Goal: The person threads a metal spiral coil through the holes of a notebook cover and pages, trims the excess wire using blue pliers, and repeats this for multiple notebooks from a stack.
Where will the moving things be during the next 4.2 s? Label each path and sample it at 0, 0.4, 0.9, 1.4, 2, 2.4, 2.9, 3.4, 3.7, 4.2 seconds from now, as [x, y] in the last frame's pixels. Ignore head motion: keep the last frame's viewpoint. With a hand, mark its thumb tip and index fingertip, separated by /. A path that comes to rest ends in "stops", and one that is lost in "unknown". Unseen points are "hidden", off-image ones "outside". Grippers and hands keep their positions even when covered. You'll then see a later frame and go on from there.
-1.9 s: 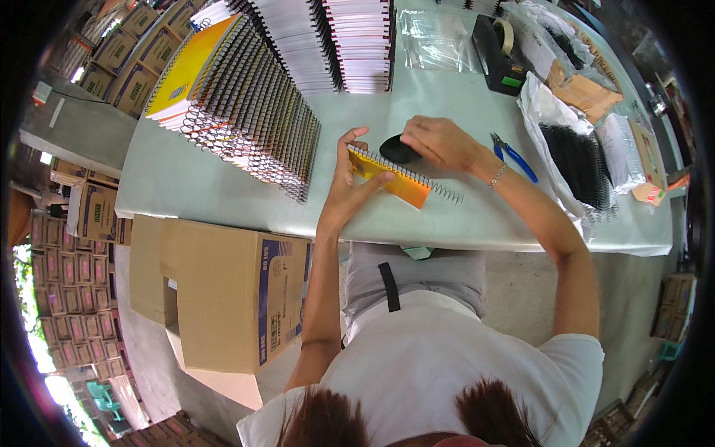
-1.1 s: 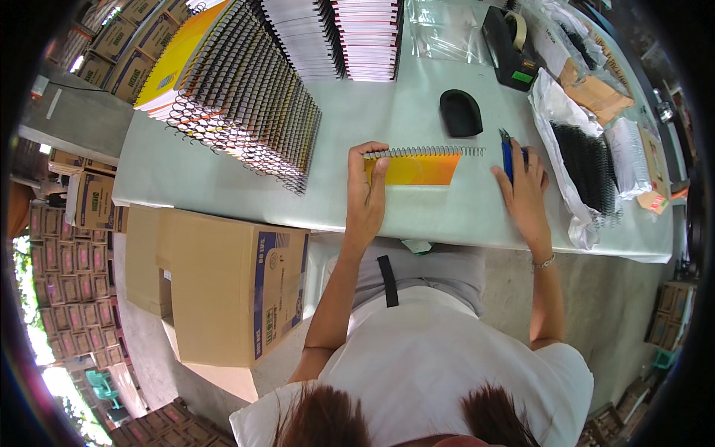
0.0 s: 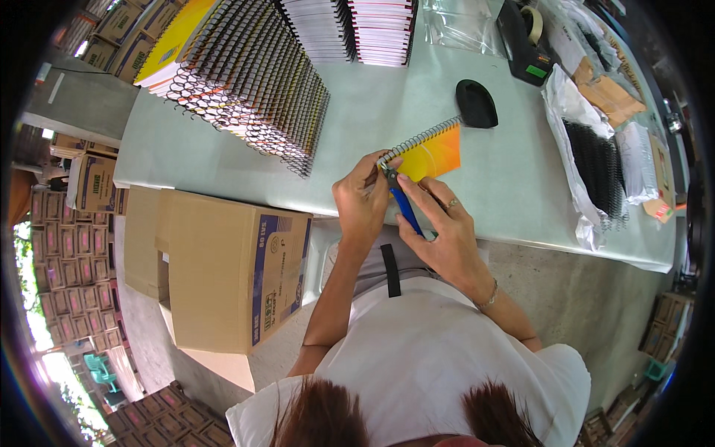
yellow spiral notebook: [427, 154] [404, 151] outside [167, 49] [174, 68] [172, 66] [181, 64] [209, 39] [221, 20] [239, 2]
blue-handled pliers: [402, 201] [466, 191] [519, 151] stops
stack of yellow spiral notebooks: [240, 84] [240, 84] [240, 84] [240, 84] [240, 84] [240, 84] [240, 84] [254, 85] [267, 73] [282, 64]
left hand: [383, 168]/[387, 152] [374, 163]/[369, 144] unknown
right hand: [399, 221]/[404, 177] [460, 190]/[454, 162] [490, 108]/[490, 90] [490, 119]/[490, 102] [492, 131]/[491, 105] [490, 133]/[487, 106] [443, 96]/[430, 90] [329, 111]/[322, 88] [334, 110]/[329, 90] [370, 102]/[369, 73]

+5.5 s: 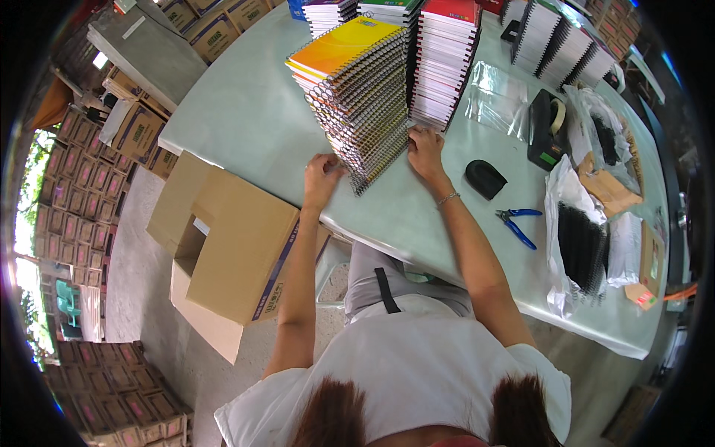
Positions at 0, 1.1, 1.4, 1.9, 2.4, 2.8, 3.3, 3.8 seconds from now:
blue-handled pliers: [515, 221] [506, 155] [404, 97] [383, 91] [374, 88] [378, 88] [384, 97] [375, 97]
left hand: [345, 171]/[337, 160] [284, 123]/[291, 106] [317, 98]/[310, 80] [323, 91]/[316, 78] [325, 89]/[323, 82] [325, 88]/[324, 83] [295, 90]/[308, 80] [325, 88]/[325, 91]
right hand: [412, 144]/[406, 136] [501, 176]/[513, 149] [397, 120]/[415, 79] [380, 107]/[395, 68] [370, 104]/[390, 77] [372, 101]/[393, 74] [378, 111]/[395, 77] [370, 113]/[390, 94]

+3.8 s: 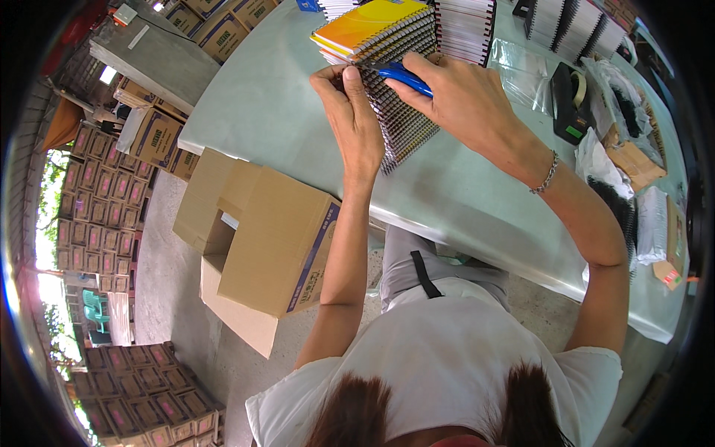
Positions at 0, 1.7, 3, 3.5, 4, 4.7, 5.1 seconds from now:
blue-handled pliers: [400, 75] [407, 80] [416, 90] [413, 93] [412, 94] [414, 100] [416, 105]
bunch of black coil offcuts: hidden [344, 93] [342, 98] [345, 101] [353, 106] stops
left hand: [348, 68]/[347, 72] [353, 79]/[347, 77] [348, 85]/[342, 77] [353, 88]/[348, 80] [370, 93]/[355, 85] [357, 96]/[345, 90] [362, 99]/[350, 92]
right hand: [397, 90]/[414, 70] [402, 95]/[417, 63] [408, 106]/[422, 76] [404, 109]/[423, 94] [403, 106]/[419, 81] [406, 116]/[419, 88] [405, 118]/[425, 105]

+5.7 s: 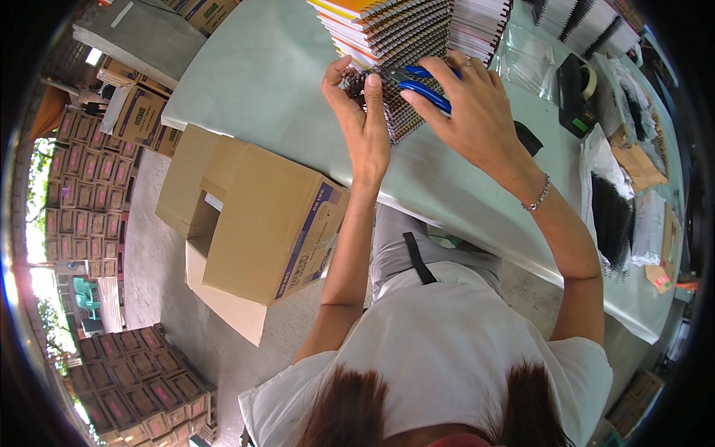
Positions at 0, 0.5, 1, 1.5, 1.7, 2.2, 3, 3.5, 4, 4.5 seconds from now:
blue-handled pliers: [418, 83] [419, 85] [427, 88] [423, 92] [431, 92] [418, 93] [418, 98] [423, 99] [418, 102] [419, 105]
bunch of black coil offcuts: [353, 84] [356, 88] [356, 90] [359, 94] [350, 95] [361, 98] [361, 102] [362, 104] stops
left hand: [371, 75]/[348, 62] [373, 75]/[359, 69] [373, 79]/[350, 66] [374, 84]/[362, 76] [360, 83]/[352, 76] [378, 88]/[362, 80] [377, 92]/[356, 82] [378, 96]/[360, 85] [374, 96]/[363, 89] [380, 99]/[362, 88]
right hand: [409, 97]/[426, 67] [410, 95]/[431, 87] [418, 100]/[434, 71] [414, 102]/[435, 93] [421, 102]/[439, 79] [410, 107]/[427, 88] [410, 113]/[426, 84] [416, 113]/[431, 83] [410, 114]/[429, 103] [411, 117]/[428, 93]

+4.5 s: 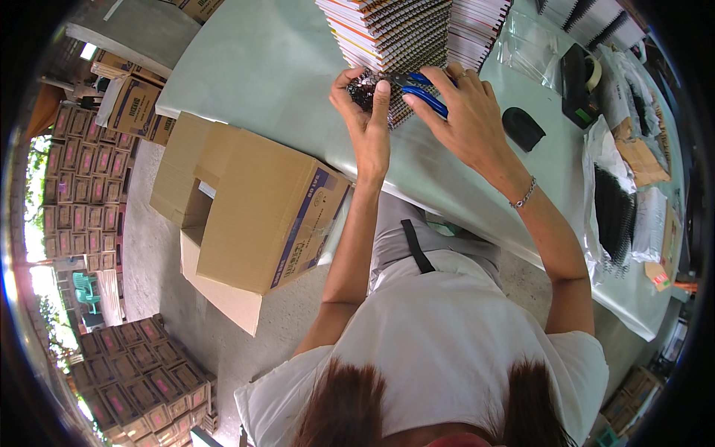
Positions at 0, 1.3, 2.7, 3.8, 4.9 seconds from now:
blue-handled pliers: [418, 88] [428, 101] [416, 108] [421, 111] [415, 114]
bunch of black coil offcuts: [362, 91] [357, 97] [366, 109] stops
left hand: [377, 82]/[359, 71] [372, 88]/[357, 79] [379, 98]/[371, 90] [373, 102]/[366, 94] [384, 106]/[369, 97]
right hand: [410, 101]/[428, 76] [418, 111]/[434, 87] [406, 117]/[424, 104] [410, 123]/[427, 95] [405, 123]/[422, 106]

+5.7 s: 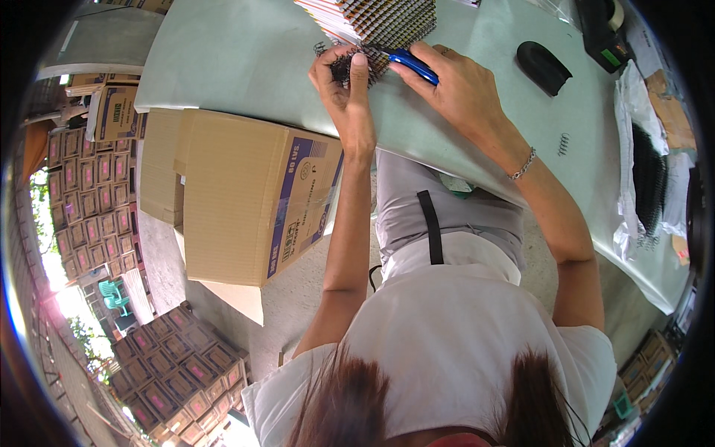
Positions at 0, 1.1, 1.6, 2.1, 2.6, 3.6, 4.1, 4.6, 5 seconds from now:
blue-handled pliers: [407, 60] [412, 68] [413, 70] [408, 72] [418, 76] [420, 78] [412, 79] [410, 78] [419, 82]
bunch of black coil offcuts: [341, 66] [344, 77] [346, 77] [349, 78] [349, 77] [347, 75] [344, 71] stops
left hand: [359, 59]/[344, 50] [369, 66]/[344, 51] [368, 67]/[353, 58] [375, 72]/[358, 60] [370, 74]/[351, 59] [370, 78]/[350, 63] [378, 81]/[366, 69] [378, 79]/[366, 71] [365, 83]/[360, 68]
right hand: [394, 74]/[414, 60] [404, 83]/[417, 52] [402, 84]/[419, 67] [402, 84]/[415, 58] [411, 89]/[424, 62] [412, 91]/[427, 70] [405, 93]/[416, 67] [405, 92]/[421, 78] [411, 95]/[425, 70]

